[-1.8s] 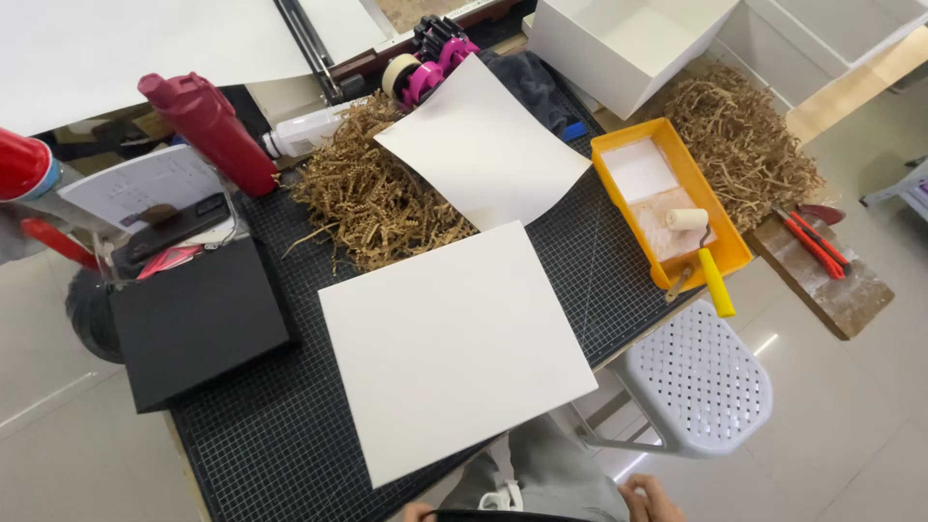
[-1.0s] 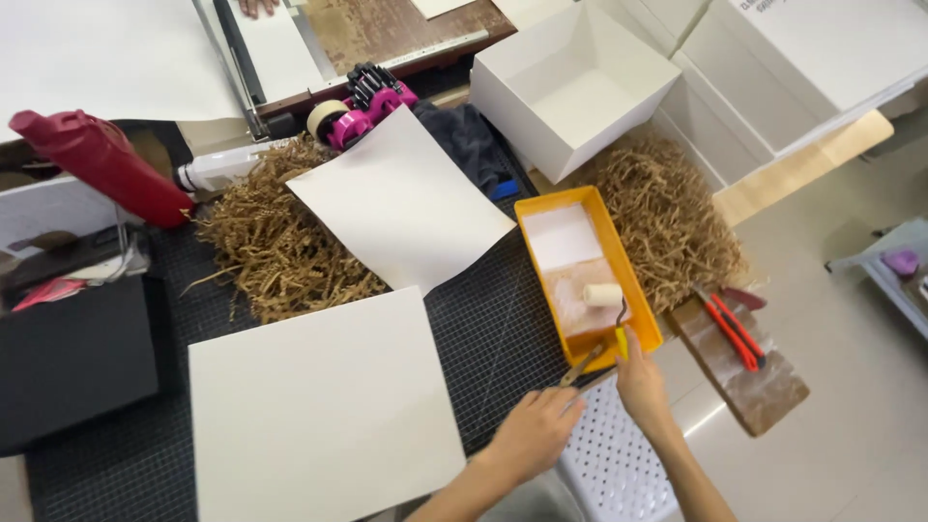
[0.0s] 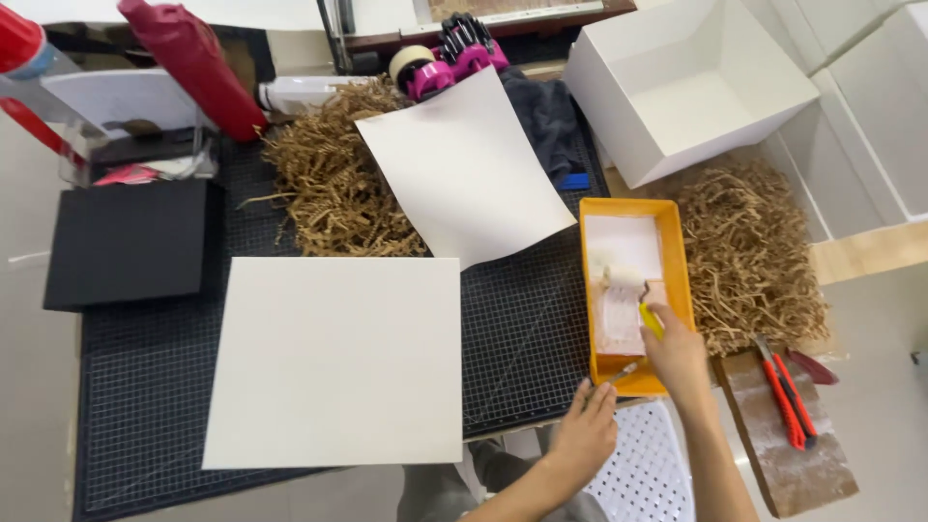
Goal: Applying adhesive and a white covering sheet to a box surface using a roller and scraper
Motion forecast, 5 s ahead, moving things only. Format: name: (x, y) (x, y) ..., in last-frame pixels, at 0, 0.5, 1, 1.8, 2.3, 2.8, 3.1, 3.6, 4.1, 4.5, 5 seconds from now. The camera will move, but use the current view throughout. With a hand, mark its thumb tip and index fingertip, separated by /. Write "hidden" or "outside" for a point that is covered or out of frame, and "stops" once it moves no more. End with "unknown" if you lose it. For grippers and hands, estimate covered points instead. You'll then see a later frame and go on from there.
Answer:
small paint roller with yellow handle: (641, 302) (636, 343) (638, 317) (516, 337) (372, 462) (408, 481) (188, 506) (226, 482) (318, 444) (221, 419) (329, 391)
closed white box: (341, 361) (341, 361) (341, 361) (341, 361) (326, 386) (334, 383) (330, 384) (324, 386) (289, 425) (290, 416) (307, 408)
left hand: (609, 432)/(612, 414) (609, 429)/(611, 407) (620, 435)/(621, 415) (460, 485)/(459, 472) (424, 494)/(428, 487) (443, 476)/(437, 470) (447, 471)/(441, 469) (449, 466)/(443, 465) (410, 488)/(408, 478) (314, 480)/(314, 471) (324, 474)/(320, 466)
right hand: (647, 338)/(648, 315) (644, 359)/(645, 342) (644, 351)/(647, 332) (556, 387)/(538, 349) (418, 476)/(385, 461) (441, 496)/(412, 474) (230, 505)/(219, 499) (277, 487)/(253, 474) (353, 452)/(332, 436) (275, 427)/(246, 414) (364, 397)/(342, 384)

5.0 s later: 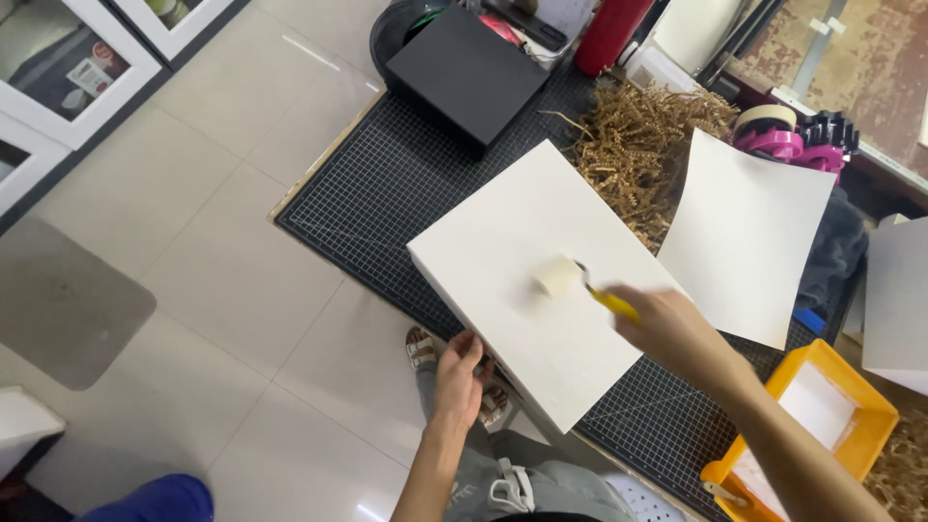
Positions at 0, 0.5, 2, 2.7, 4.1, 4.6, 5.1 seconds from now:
small paint roller with yellow handle: (586, 286) (597, 271) (649, 240) (595, 163) (725, 300) (570, 153) (624, 233)
closed white box: (551, 283) (548, 277) (554, 270) (556, 270) (563, 268) (556, 273) (553, 272)
right hand: (619, 314)/(598, 290) (631, 304)/(608, 279) (670, 255)/(645, 235) (617, 183)/(601, 164) (763, 335)/(741, 313) (597, 179)/(583, 161) (656, 259)/(635, 237)

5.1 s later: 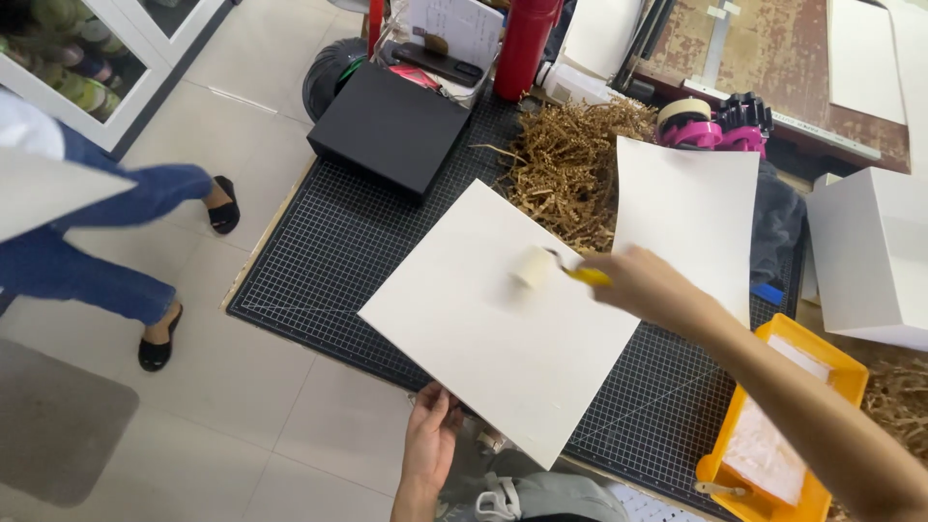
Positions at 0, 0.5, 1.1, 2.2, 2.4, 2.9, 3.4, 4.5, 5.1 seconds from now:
small paint roller with yellow handle: (561, 270) (522, 276) (592, 323) (577, 421) (431, 341) (535, 421) (589, 459) (713, 429) (638, 298)
left hand: (444, 392)/(440, 384) (444, 394)/(440, 386) (444, 392)/(440, 384) (445, 393)/(441, 385) (447, 392)/(442, 387) (443, 392)/(438, 384) (456, 411)/(455, 400) (472, 427)/(479, 418) (366, 360)/(369, 347)
right hand: (596, 290)/(573, 271) (550, 296)/(532, 281) (629, 346)/(605, 326) (606, 446)/(581, 419) (465, 370)/(446, 350) (573, 465)/(547, 433) (624, 498)/(604, 465) (709, 476)/(711, 453) (628, 339)/(631, 323)

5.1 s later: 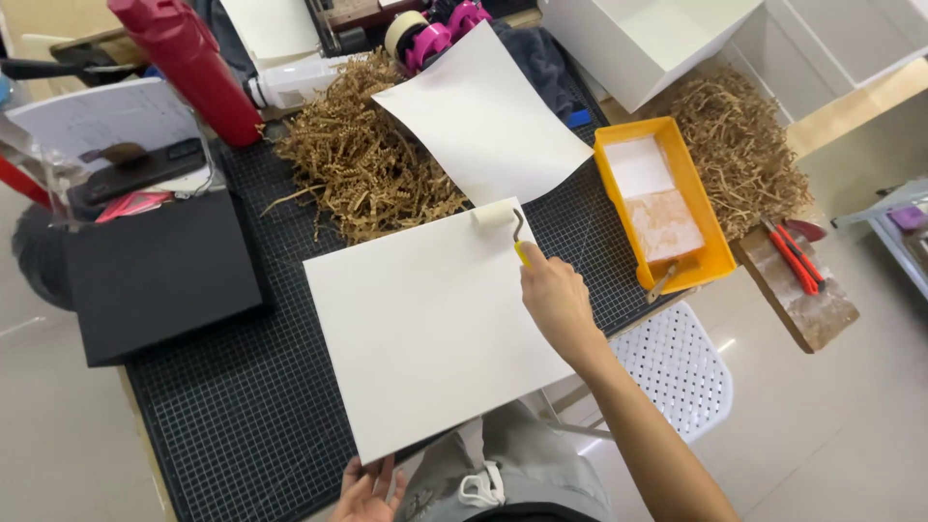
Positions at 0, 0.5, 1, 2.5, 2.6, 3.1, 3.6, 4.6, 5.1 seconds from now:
small paint roller with yellow handle: (513, 238) (526, 252) (526, 232) (577, 367) (589, 396) (589, 399) (588, 396) (524, 336) (480, 260)
closed white box: (439, 326) (438, 333) (438, 331) (420, 326) (419, 329) (425, 331) (426, 330) (410, 332) (416, 337)
left hand: (367, 473)/(359, 459) (381, 463)/(397, 463) (365, 468)/(368, 459) (350, 467)/(348, 453) (349, 466)/(347, 451) (348, 466)/(346, 451) (348, 463)/(346, 449) (350, 464)/(347, 447) (354, 470)/(349, 456)
right hand: (535, 277)/(525, 260) (546, 279)/(538, 260) (545, 263)/(538, 246) (596, 421)/(591, 392) (605, 439)/(598, 408) (607, 444)/(600, 414) (607, 440)/(600, 412) (546, 375)/(535, 353) (507, 293)/(498, 272)

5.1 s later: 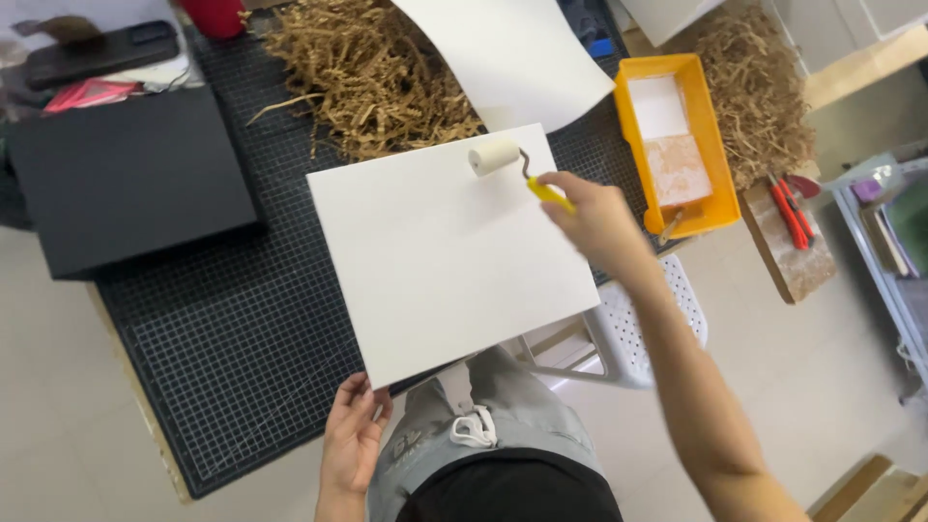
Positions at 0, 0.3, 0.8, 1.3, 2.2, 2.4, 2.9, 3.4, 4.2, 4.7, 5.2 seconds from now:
small paint roller with yellow handle: (522, 174) (610, 279) (612, 295) (443, 361) (363, 372) (354, 351) (317, 215) (288, 109) (471, 135) (602, 101) (568, 152)
left hand: (369, 391)/(362, 377) (370, 396)/(362, 381) (376, 403)/(363, 383) (387, 404)/(365, 381) (387, 409)/(367, 386) (386, 410)/(368, 386) (378, 418)/(363, 394) (371, 429)/(357, 404) (372, 429)/(356, 407) (388, 416)/(373, 393) (356, 396)/(361, 382)
right hand: (549, 210)/(538, 189) (674, 294)/(637, 272) (675, 304)/(637, 292) (500, 358)/(468, 359) (373, 330)/(353, 358) (363, 308)/(346, 333) (331, 172)/(307, 194) (325, 67)/(289, 81) (517, 121)/(486, 121) (650, 99)/(619, 95) (591, 184)/(579, 166)

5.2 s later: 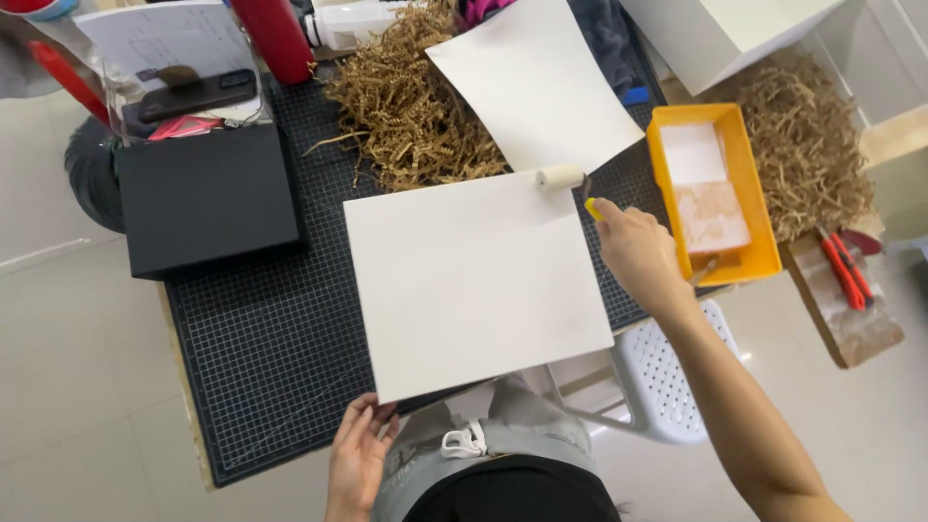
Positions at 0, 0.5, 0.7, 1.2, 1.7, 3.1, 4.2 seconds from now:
small paint roller with yellow handle: (583, 194) (629, 365) (647, 345) (535, 347) (539, 337) (453, 266) (395, 184)
left hand: (367, 409)/(373, 397) (363, 408)/(373, 394) (362, 407)/(371, 395) (376, 417)/(373, 397) (379, 427)/(372, 405) (379, 427)/(370, 404) (359, 440)/(345, 420)
right hand: (604, 225)/(594, 207) (656, 405)/(644, 380) (693, 398)/(668, 367) (615, 357)/(550, 346) (614, 333)/(552, 332) (496, 258)/(470, 259) (426, 175)/(404, 180)

